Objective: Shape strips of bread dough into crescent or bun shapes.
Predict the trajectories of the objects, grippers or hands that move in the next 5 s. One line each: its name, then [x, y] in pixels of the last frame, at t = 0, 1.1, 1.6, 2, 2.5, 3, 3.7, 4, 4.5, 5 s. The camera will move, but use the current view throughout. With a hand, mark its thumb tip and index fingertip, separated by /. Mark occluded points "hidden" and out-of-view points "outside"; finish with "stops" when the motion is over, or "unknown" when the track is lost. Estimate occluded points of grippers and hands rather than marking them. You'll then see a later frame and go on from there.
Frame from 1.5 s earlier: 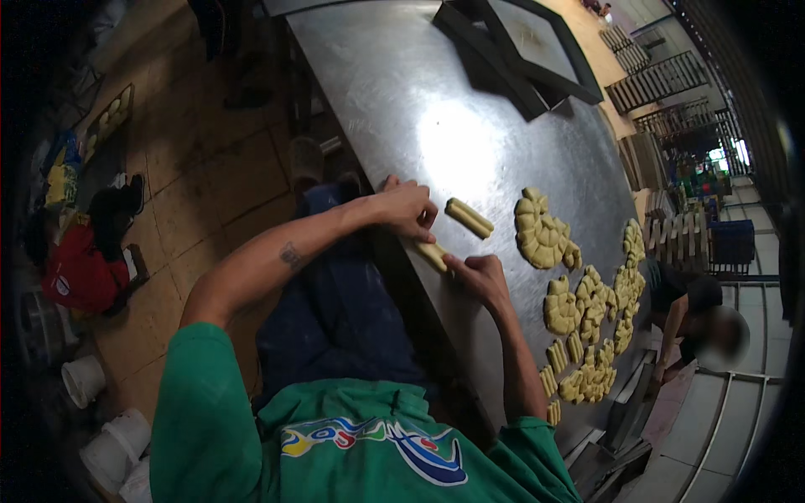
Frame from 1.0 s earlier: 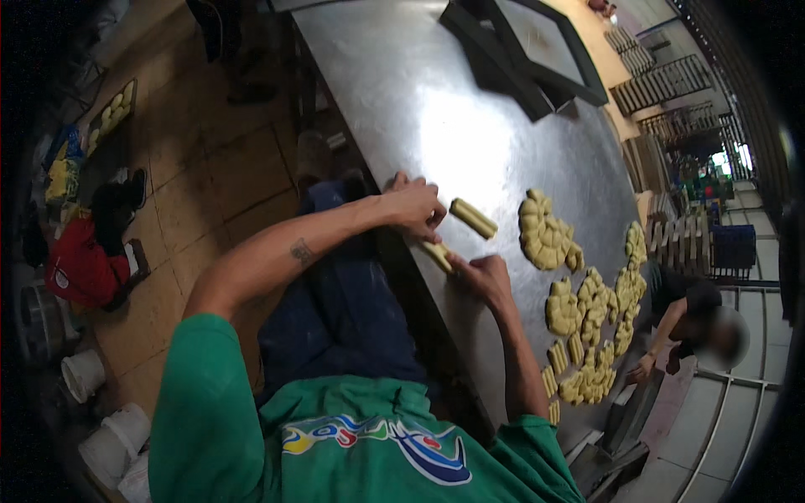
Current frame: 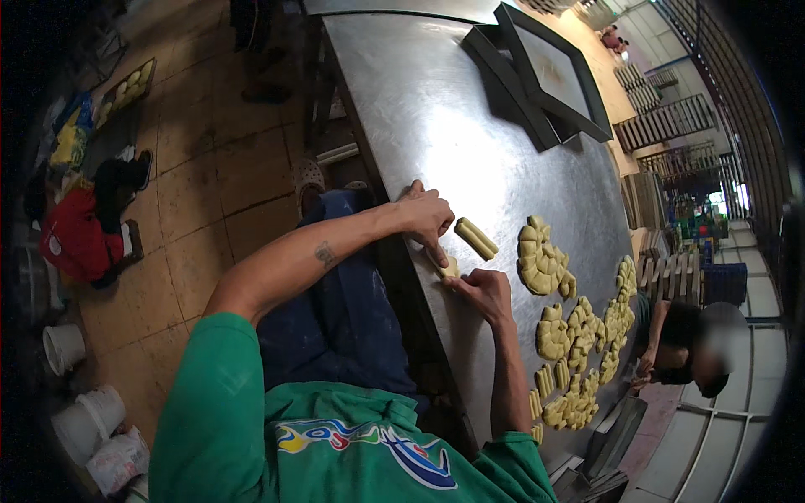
yellow dough strip: [448, 267] [445, 262] [443, 254] [449, 257] [457, 258] [489, 226] [479, 223] [469, 252] [537, 369] [511, 382]
pair of yellow dough strips: [475, 238] [475, 238] [475, 238] [475, 238] [475, 238] [475, 238] [470, 229] [461, 259] [530, 377] [503, 385]
left hand: [441, 268]/[430, 234] [442, 250]/[426, 225] [444, 248]/[427, 221] [446, 241]/[428, 220] [426, 242]/[429, 239] [463, 208]/[466, 205] [454, 238]/[471, 213] [433, 253]/[445, 238] [465, 300]/[467, 298] [417, 221]/[421, 226]
right hand: [451, 276]/[467, 289] [458, 267]/[477, 294] [453, 255]/[478, 279] [465, 257]/[474, 283] [468, 274]/[470, 272] [499, 240]/[498, 238] [465, 247]/[479, 229] [464, 279]/[472, 260] [535, 374]/[534, 366] [519, 403]/[516, 404]

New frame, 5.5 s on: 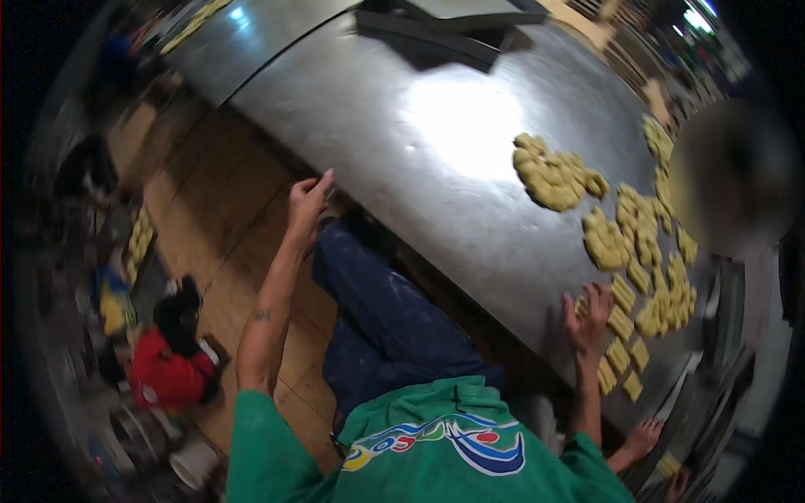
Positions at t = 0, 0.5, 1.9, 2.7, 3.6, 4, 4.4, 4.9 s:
left hand: [332, 170]/[322, 180] [325, 132]/[323, 158] [322, 133]/[323, 145] [270, 120]/[287, 125] [274, 125]/[291, 123] [273, 128]/[293, 127] [277, 126]/[296, 126] [281, 120]/[301, 120]
right hand: [564, 300]/[584, 285] [522, 350]/[530, 299] [518, 353]/[525, 305] [517, 357]/[524, 309] [518, 356]/[526, 308] [517, 356]/[525, 304] [516, 356]/[531, 302] [502, 276]/[525, 260]

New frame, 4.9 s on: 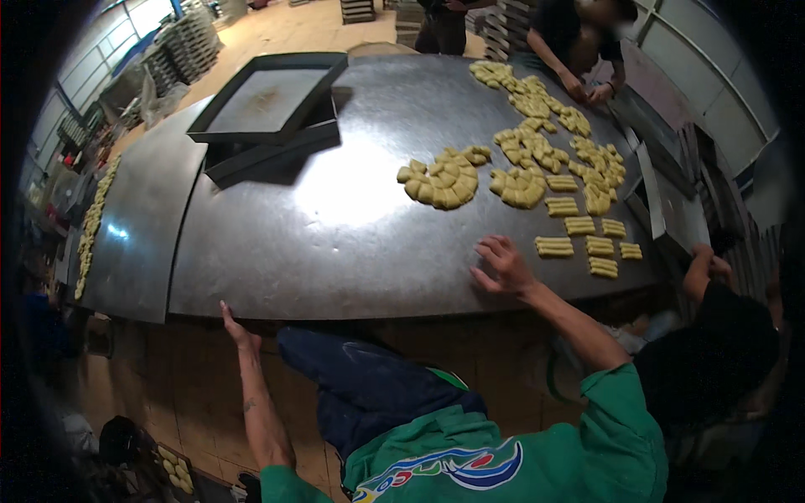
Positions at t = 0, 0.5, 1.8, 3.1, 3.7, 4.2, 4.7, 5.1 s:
yellow dough strip: hidden [406, 181] [405, 319] [385, 288] [388, 288] [388, 284] stops
left hand: [221, 302]/[234, 290] [254, 344]/[256, 344] [404, 323]/[401, 314] [379, 282]/[360, 283] [378, 290]/[361, 287] [381, 286]/[361, 276] [378, 290]/[358, 287] [385, 279]/[363, 276]
right hand: [472, 276]/[476, 251] [406, 181]/[400, 175] [419, 310]/[412, 310] [397, 278]/[411, 276] [399, 285]/[427, 283] [392, 286]/[428, 283] [400, 286]/[434, 282] [396, 279]/[438, 275]

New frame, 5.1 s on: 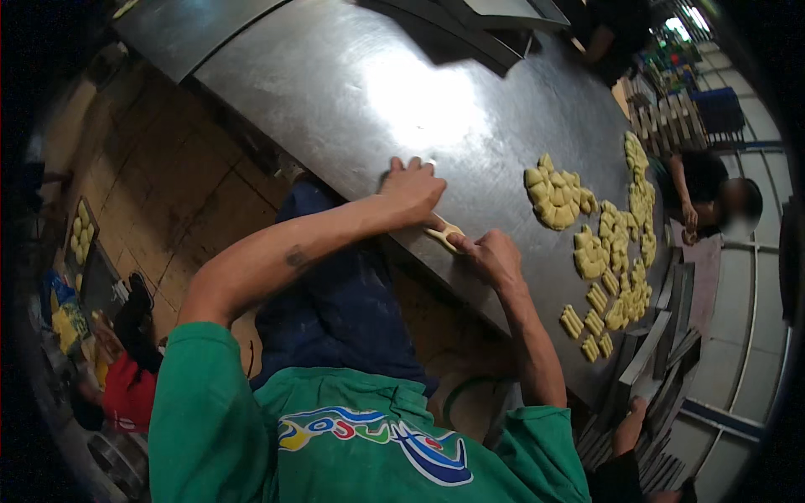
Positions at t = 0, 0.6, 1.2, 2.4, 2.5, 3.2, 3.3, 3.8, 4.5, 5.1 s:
yellow dough strip: [445, 234] [446, 235] [445, 235] [441, 226] [442, 223] [457, 219] stops
yellow dough strip: hidden hidden hidden hidden hidden hidden hidden hidden [443, 225] [445, 259]
left hand: [442, 226]/[424, 204] [442, 222]/[427, 197] [439, 224]/[425, 195] [440, 210]/[419, 191] [441, 207]/[419, 190] [434, 214]/[439, 203] [433, 215]/[443, 199] [440, 205]/[443, 185] [439, 224]/[444, 208] [446, 253]/[441, 250]
right hand: [450, 236]/[481, 264] [449, 237]/[482, 257] [453, 233]/[481, 256] [456, 227]/[475, 243] [456, 224]/[474, 240] [466, 236]/[472, 233] [465, 235]/[472, 232] [569, 232]/[572, 231] [453, 231]/[448, 216] [452, 257]/[451, 253]

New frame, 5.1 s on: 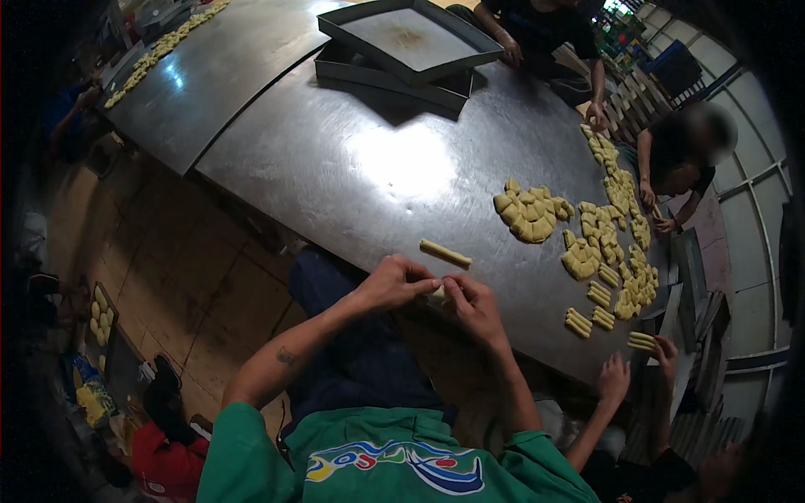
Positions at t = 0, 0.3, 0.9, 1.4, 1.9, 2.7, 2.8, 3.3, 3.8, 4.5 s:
yellow dough strip: [439, 290] [429, 289] [424, 287] [423, 287] [419, 290] [427, 287] [424, 284] [424, 282] [423, 278] [437, 276]
left hand: [437, 284]/[434, 284] [433, 286]/[420, 277] [425, 286]/[405, 274] [429, 281]/[408, 266] [423, 284]/[402, 269] [426, 284]/[409, 264] [427, 275]/[412, 253] [422, 274]/[400, 260] [423, 273]/[398, 256] [411, 266]/[404, 258]
right hand: [443, 287]/[443, 284] [434, 284]/[442, 288] [432, 291]/[457, 303] [430, 287]/[459, 299] [438, 294]/[466, 309] [438, 287]/[473, 292] [436, 282]/[473, 287] [442, 281]/[473, 294] [439, 276]/[473, 290] [450, 278]/[458, 284]

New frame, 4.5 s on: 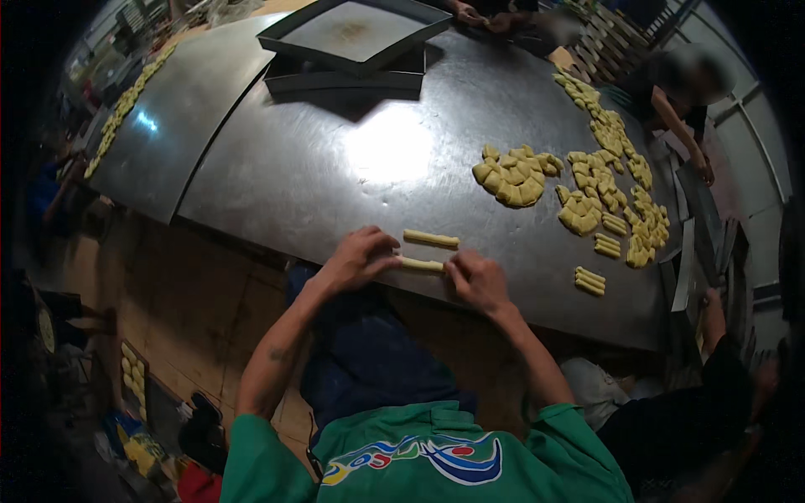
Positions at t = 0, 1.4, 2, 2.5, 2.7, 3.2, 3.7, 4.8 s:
yellow dough strip: [421, 265] [444, 234] [437, 229] stops
yellow dough strip: hidden hidden [556, 176] [529, 191] [425, 236] [416, 265] [424, 263] [428, 276]
left hand: [400, 258]/[392, 251] [425, 242]/[430, 223] [416, 222]/[413, 211] [440, 210]/[448, 218] [424, 234]/[430, 235] [409, 263]/[414, 256] [416, 263]/[424, 252] [420, 276]/[398, 268]
right hand: [444, 262]/[455, 266] [451, 244]/[457, 230] [545, 191]/[551, 190] [509, 202]/[504, 185] [440, 245]/[435, 229] [419, 268]/[417, 262] [431, 268]/[429, 255] [441, 278]/[454, 288]

